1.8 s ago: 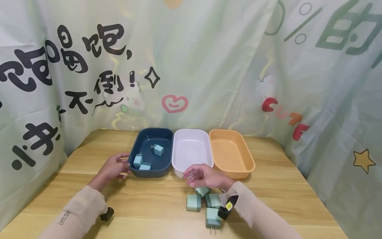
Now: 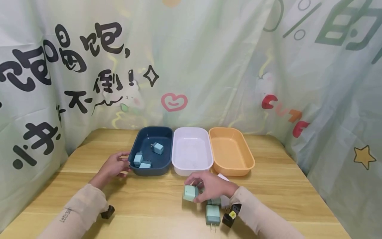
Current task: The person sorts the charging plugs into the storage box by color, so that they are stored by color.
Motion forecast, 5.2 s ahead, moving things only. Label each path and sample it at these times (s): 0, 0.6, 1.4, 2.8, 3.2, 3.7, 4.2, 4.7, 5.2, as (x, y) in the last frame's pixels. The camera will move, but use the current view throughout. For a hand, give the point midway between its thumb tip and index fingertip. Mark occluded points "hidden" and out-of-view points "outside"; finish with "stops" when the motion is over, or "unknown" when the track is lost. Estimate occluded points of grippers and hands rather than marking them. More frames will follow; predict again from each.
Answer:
green charging plug: (191, 193) (191, 179) (188, 160) (187, 150) (186, 150) (185, 150) (186, 165) stops
right hand: (192, 195) (192, 181) (190, 161) (189, 150) (188, 151) (188, 151) (189, 148) (194, 146) (203, 153)

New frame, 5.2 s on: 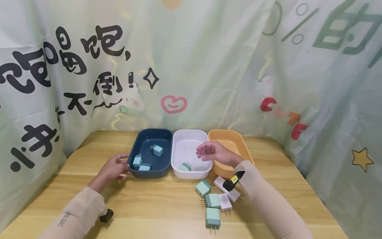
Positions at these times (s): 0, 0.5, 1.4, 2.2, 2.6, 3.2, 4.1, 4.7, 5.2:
green charging plug: (212, 200) (212, 200) (212, 200) (212, 200) (211, 198) (208, 187) (203, 172) (198, 163) (195, 156)
right hand: (202, 156) (211, 171) (216, 194) (214, 203) (214, 199) (211, 188) (205, 173) (200, 163) (197, 156)

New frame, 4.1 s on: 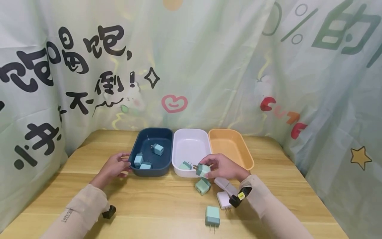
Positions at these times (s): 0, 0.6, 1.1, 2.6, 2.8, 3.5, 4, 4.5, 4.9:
green charging plug: (204, 171) (199, 161) (196, 154) (190, 147) (190, 147) (182, 155) stops
right hand: (205, 172) (201, 161) (198, 155) (192, 148) (192, 147) (192, 147) (197, 147) (202, 153) (204, 158)

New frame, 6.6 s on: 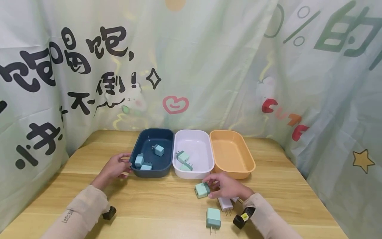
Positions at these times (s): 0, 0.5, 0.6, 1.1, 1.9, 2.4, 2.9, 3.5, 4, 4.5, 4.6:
green charging plug: (202, 190) (201, 192) (201, 192) (200, 192) (201, 185) (200, 180) (199, 174) (197, 163) (196, 157) (194, 152) (193, 151)
right hand: (208, 191) (205, 194) (205, 195) (203, 194) (204, 187) (204, 182) (203, 175) (201, 165) (200, 159) (197, 154) (197, 153)

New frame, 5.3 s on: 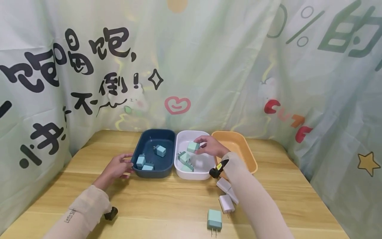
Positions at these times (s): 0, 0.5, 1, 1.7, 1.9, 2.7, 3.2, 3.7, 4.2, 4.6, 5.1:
green charging plug: (214, 220) (214, 220) (214, 220) (214, 220) (214, 220) (214, 220) (214, 220) (214, 220) (211, 220) (201, 201) (199, 197)
right hand: (197, 148) (195, 146) (195, 147) (198, 145) (200, 144) (209, 160) (214, 192) (217, 215) (214, 218) (206, 201) (204, 198)

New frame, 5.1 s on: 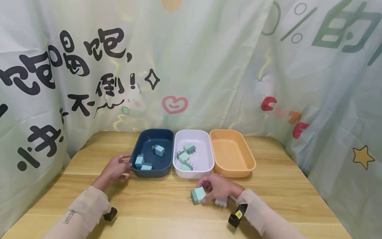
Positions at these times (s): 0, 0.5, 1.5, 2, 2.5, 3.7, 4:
green charging plug: (198, 195) (198, 187) (194, 163) (192, 155) (193, 152) (202, 158) (202, 158)
right hand: (203, 196) (203, 189) (199, 164) (197, 156) (198, 152) (203, 148) (209, 146)

